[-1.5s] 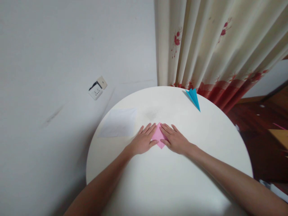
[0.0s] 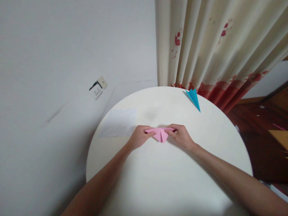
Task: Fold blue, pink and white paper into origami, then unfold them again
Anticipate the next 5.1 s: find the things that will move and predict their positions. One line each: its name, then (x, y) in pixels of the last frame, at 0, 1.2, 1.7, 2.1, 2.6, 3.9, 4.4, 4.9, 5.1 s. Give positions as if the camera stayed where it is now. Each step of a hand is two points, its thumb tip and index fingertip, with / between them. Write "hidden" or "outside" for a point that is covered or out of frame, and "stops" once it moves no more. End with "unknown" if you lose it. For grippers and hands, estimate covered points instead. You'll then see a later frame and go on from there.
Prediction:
pink origami paper: (160, 134) (157, 138) (156, 144) (159, 135) (163, 127) (159, 142) (159, 134) (161, 131) (161, 132)
left hand: (156, 133)/(156, 133) (160, 132)/(159, 138) (151, 123)/(153, 125) (161, 133)/(158, 142) (161, 134)/(160, 140) (158, 129)/(157, 136) (154, 125)/(159, 130) (159, 129)/(162, 135) (159, 129)/(162, 135)
right hand: (165, 130)/(164, 132) (161, 136)/(168, 145) (159, 141)/(168, 149) (162, 133)/(168, 142) (167, 126)/(171, 135) (163, 138)/(172, 144) (164, 133)/(170, 142) (165, 131)/(170, 139) (165, 131)/(170, 139)

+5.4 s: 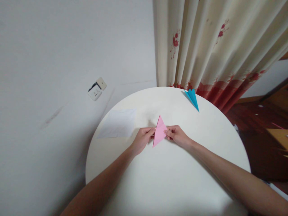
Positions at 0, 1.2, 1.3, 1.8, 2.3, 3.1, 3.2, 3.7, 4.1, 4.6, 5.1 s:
pink origami paper: (160, 131) (161, 134) (161, 134) (160, 133) (160, 135) (160, 129) (159, 129) (160, 129) (160, 134) (161, 140) (160, 141)
left hand: (157, 129)/(160, 134) (161, 134)/(164, 137) (162, 134)/(164, 136) (159, 134)/(160, 135) (159, 132)/(162, 133) (151, 125)/(156, 125) (154, 126)/(156, 126) (160, 132)/(153, 120) (162, 136)/(160, 127) (163, 136)/(159, 141) (161, 133)/(159, 139)
right hand: (163, 130)/(168, 138) (160, 133)/(164, 137) (160, 132)/(163, 137) (161, 133)/(165, 137) (163, 135)/(167, 137) (168, 128)/(164, 126) (168, 127)/(164, 127) (164, 130)/(164, 122) (162, 131)/(166, 136) (161, 134)/(165, 139) (160, 133)/(164, 139)

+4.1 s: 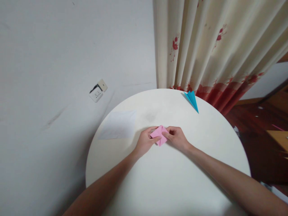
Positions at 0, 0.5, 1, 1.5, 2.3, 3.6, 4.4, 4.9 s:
pink origami paper: (160, 135) (161, 141) (160, 142) (157, 136) (159, 137) (159, 136) (162, 135) (159, 129)
left hand: (162, 138)/(160, 129) (163, 137)/(159, 143) (161, 135)/(159, 140) (157, 130)/(157, 131) (158, 131)/(159, 133) (156, 129)/(159, 130) (161, 136)/(161, 138) (158, 130)/(159, 132)
right hand: (162, 132)/(166, 137) (161, 135)/(165, 140) (160, 134)/(164, 140) (158, 140)/(161, 144) (161, 135)/(163, 141) (160, 136)/(161, 140) (163, 132)/(167, 136) (170, 123)/(168, 125)

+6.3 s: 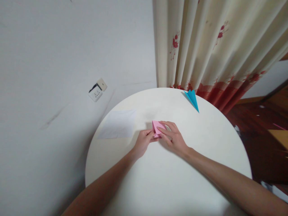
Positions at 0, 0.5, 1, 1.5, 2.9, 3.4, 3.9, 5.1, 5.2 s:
pink origami paper: (158, 128) (157, 125) (159, 128) (160, 127) (161, 138) (160, 129) (162, 126) (157, 137) (156, 140)
left hand: (158, 130)/(160, 132) (155, 128)/(159, 128) (155, 129)/(155, 124) (156, 130)/(156, 124) (163, 137)/(163, 140) (160, 132)/(161, 135) (159, 131)/(160, 135) (159, 132)/(157, 139) (157, 130)/(157, 135)
right hand: (162, 134)/(156, 129) (163, 130)/(166, 118) (163, 131)/(164, 122) (165, 130)/(163, 124) (168, 124)/(167, 130) (161, 132)/(162, 139) (165, 128)/(165, 134) (159, 136)/(163, 144) (158, 139)/(163, 146)

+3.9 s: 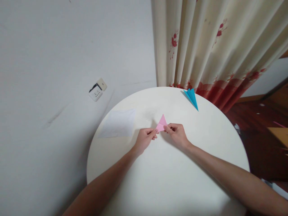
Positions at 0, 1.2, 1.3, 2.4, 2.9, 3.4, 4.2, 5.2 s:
pink origami paper: (162, 124) (156, 135) (156, 138) (160, 130) (160, 133) (158, 134) (158, 129) (159, 133)
left hand: (159, 129)/(159, 133) (158, 130)/(157, 137) (157, 129)/(157, 133) (158, 129)/(162, 133) (160, 134)/(162, 137) (158, 130)/(161, 132) (159, 131)/(155, 121) (160, 133)/(164, 128)
right hand: (164, 126)/(164, 132) (159, 135)/(163, 142) (158, 137)/(163, 144) (162, 129)/(161, 134) (163, 130)/(159, 131) (159, 133)/(156, 133) (161, 131)/(160, 125) (159, 135)/(158, 132)

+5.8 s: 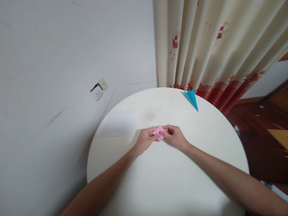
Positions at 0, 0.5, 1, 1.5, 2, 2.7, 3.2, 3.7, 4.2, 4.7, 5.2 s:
left hand: (162, 135)/(163, 128) (165, 140)/(163, 128) (158, 132)/(160, 129) (157, 129)/(159, 129) (158, 131)/(159, 130) (158, 131)/(159, 131) (159, 131)/(160, 131) (162, 133)/(159, 127) (164, 136)/(160, 131) (163, 133)/(161, 137) (162, 133)/(160, 137)
right hand: (160, 133)/(159, 132) (164, 127)/(166, 131) (164, 127)/(165, 132) (164, 128)/(164, 134) (163, 129)/(164, 134) (164, 129)/(164, 135) (162, 130)/(164, 136) (163, 129)/(165, 135) (162, 130)/(162, 133) (162, 130)/(162, 134) (161, 132)/(163, 136)

